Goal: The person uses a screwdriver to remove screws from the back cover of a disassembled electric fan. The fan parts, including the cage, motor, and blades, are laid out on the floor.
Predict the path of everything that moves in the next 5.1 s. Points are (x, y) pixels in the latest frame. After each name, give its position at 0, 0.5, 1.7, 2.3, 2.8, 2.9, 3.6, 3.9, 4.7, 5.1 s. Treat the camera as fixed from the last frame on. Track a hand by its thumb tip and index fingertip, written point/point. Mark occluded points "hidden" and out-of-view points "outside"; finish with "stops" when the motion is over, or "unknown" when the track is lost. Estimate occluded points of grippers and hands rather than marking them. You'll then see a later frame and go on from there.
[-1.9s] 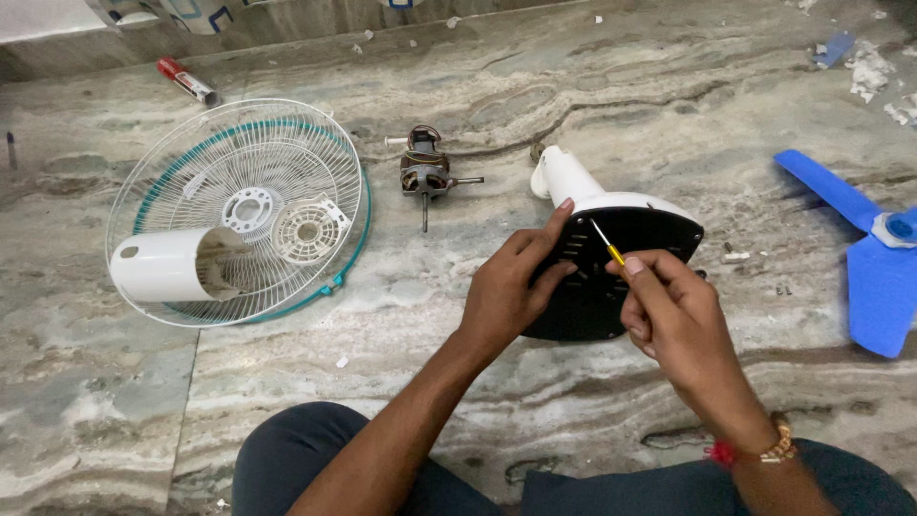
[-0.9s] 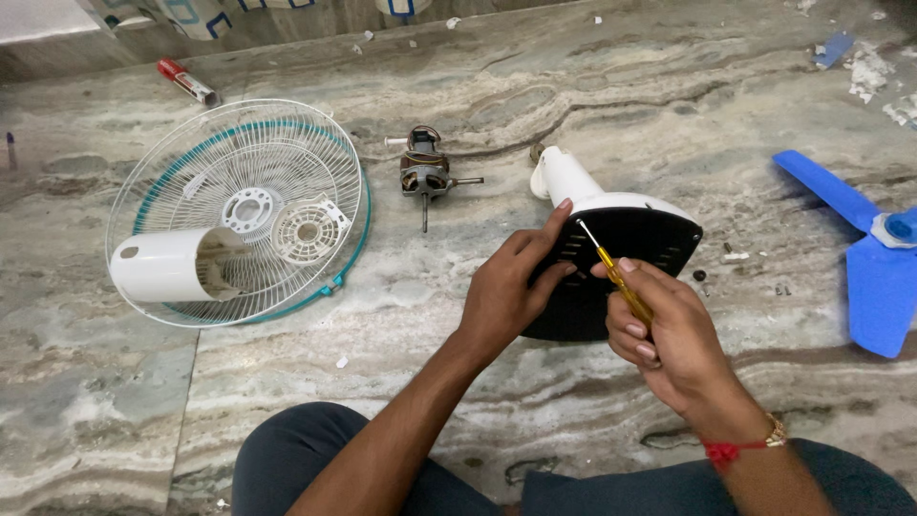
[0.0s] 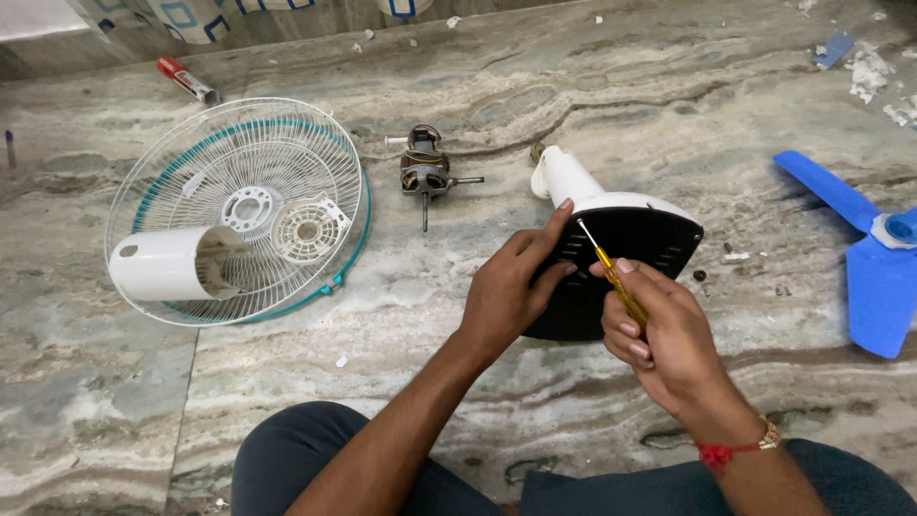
yellow-handled screwdriver: (613, 272) (608, 267) (616, 265) (609, 264) (608, 263) (604, 259) (620, 262) (639, 244) (586, 241) (577, 244)
white fan stand with black base cover: (609, 247) (608, 247) (607, 248) (607, 247) (608, 246) (607, 247) (603, 249) (589, 239) (580, 228) (583, 228)
left hand: (573, 271)/(569, 203) (573, 272)/(570, 206) (571, 271)/(567, 204) (573, 271)/(567, 205) (572, 271)/(569, 206) (571, 271)/(569, 207) (566, 271)/(562, 206) (550, 258)/(537, 192) (546, 254)/(530, 182) (547, 254)/(531, 184)
right hand: (629, 264)/(593, 275) (602, 277)/(607, 262) (633, 262)/(602, 278) (625, 263)/(594, 277) (621, 263)/(595, 276) (608, 263)/(592, 270) (615, 271)/(622, 257) (639, 252)/(646, 247) (596, 247)/(580, 255) (590, 246)/(568, 261)

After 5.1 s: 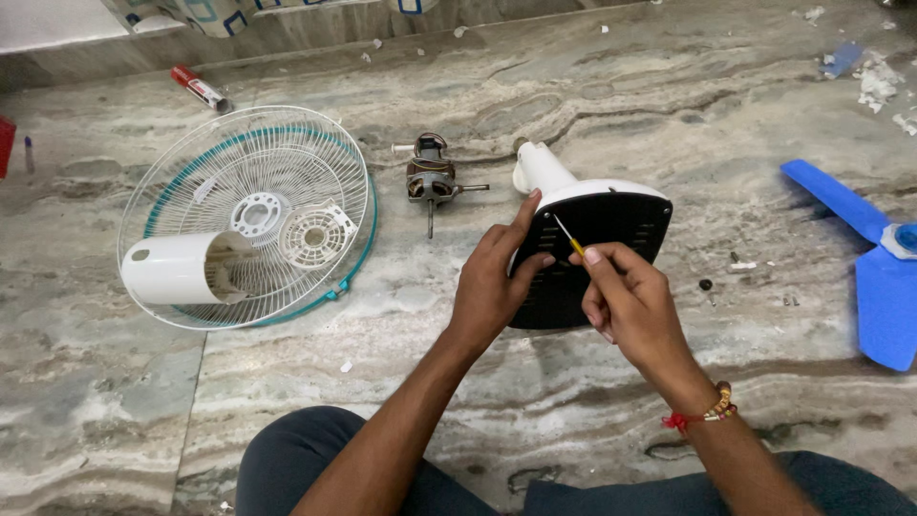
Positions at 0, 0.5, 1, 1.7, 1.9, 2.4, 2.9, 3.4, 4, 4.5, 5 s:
right hand: (593, 255)/(571, 269) (587, 254)/(567, 268) (583, 257)/(567, 268) (579, 266)/(589, 253) (586, 266)/(593, 251) (593, 250)/(569, 268) (598, 251)/(565, 268) (579, 257)/(571, 258) (589, 254)/(569, 267) (591, 250)/(563, 270) (577, 266)/(586, 252)

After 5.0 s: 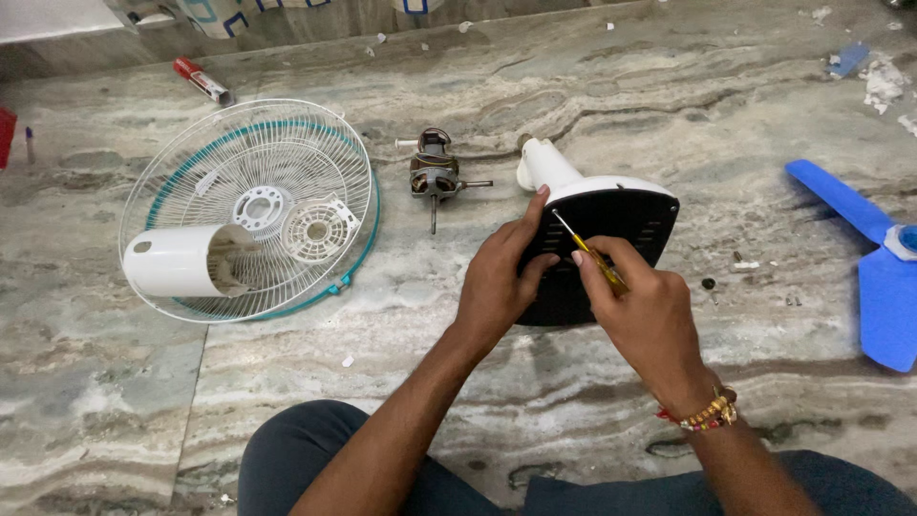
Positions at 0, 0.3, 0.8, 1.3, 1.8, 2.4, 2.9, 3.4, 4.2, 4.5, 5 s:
right hand: (581, 262)/(590, 248) (591, 253)/(581, 260) (595, 247)/(570, 267) (593, 248)/(570, 267) (594, 247)/(571, 264) (589, 253)/(571, 265) (587, 255)/(569, 267) (584, 266)/(590, 243) (583, 260)/(574, 259) (587, 258)/(570, 263) (583, 262)/(569, 266)

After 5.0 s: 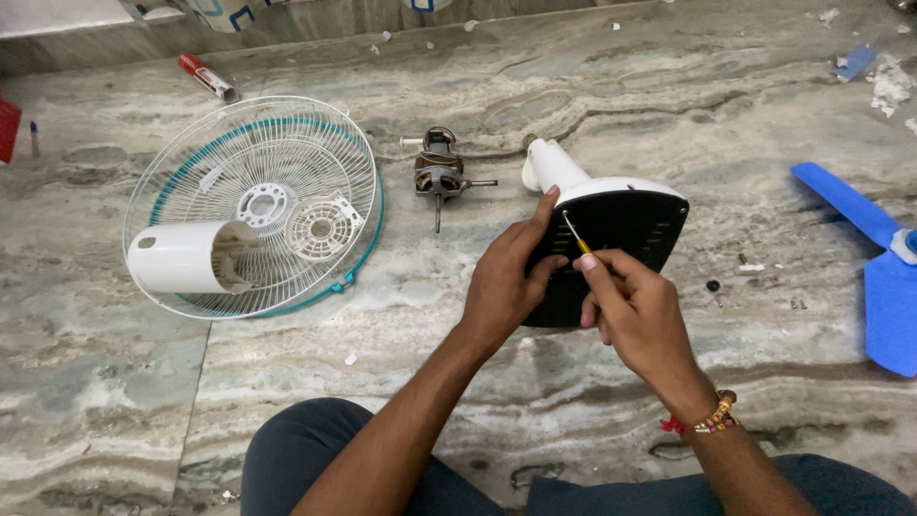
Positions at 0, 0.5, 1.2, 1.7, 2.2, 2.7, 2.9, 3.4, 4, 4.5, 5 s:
right hand: (587, 264)/(572, 268) (594, 258)/(574, 272) (598, 257)/(572, 278) (600, 257)/(577, 284) (597, 257)/(573, 286) (598, 257)/(574, 286) (594, 257)/(572, 286) (586, 262)/(591, 251) (589, 262)/(595, 246) (591, 256)/(572, 267) (595, 255)/(574, 275)

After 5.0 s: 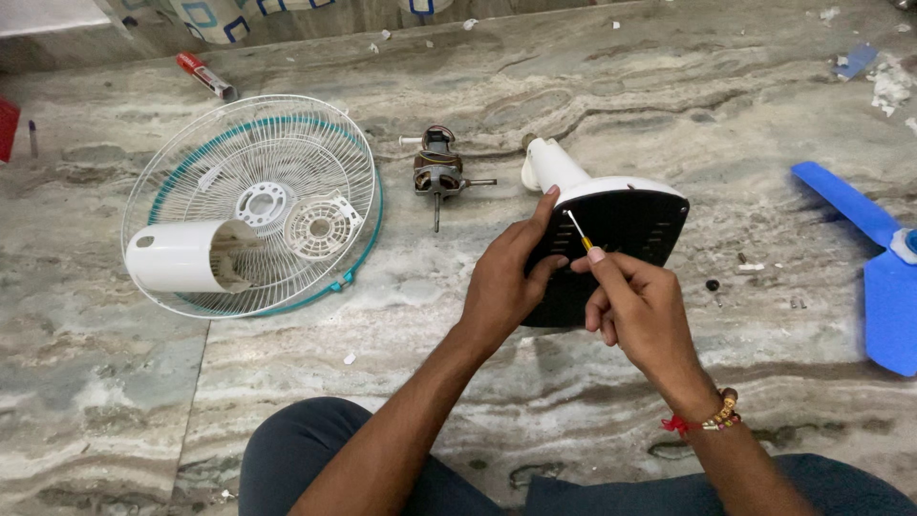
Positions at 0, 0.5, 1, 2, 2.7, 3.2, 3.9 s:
right hand: (596, 254)/(574, 274) (604, 249)/(565, 283) (586, 264)/(590, 254) (595, 256)/(577, 277) (592, 261)/(602, 245) (594, 262)/(581, 272) (587, 263)/(584, 264)

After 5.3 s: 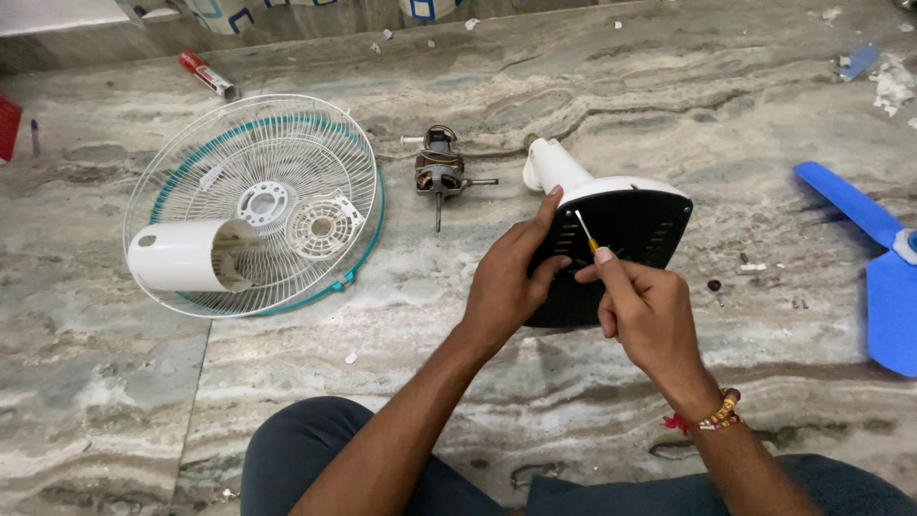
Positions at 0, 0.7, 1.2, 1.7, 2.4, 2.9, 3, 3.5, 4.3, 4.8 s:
yellow-handled screwdriver: (596, 251) (592, 266) (592, 264) (591, 249) (609, 252) (607, 256) (604, 255) (601, 250) (609, 255) (621, 245)
right hand: (602, 254)/(580, 286) (598, 254)/(574, 304) (597, 254)/(575, 303) (594, 257)/(583, 296) (598, 255)/(619, 243) (598, 256)/(606, 255) (599, 257)/(604, 259) (605, 252)/(601, 265) (598, 259)/(614, 247) (617, 248)/(620, 245)

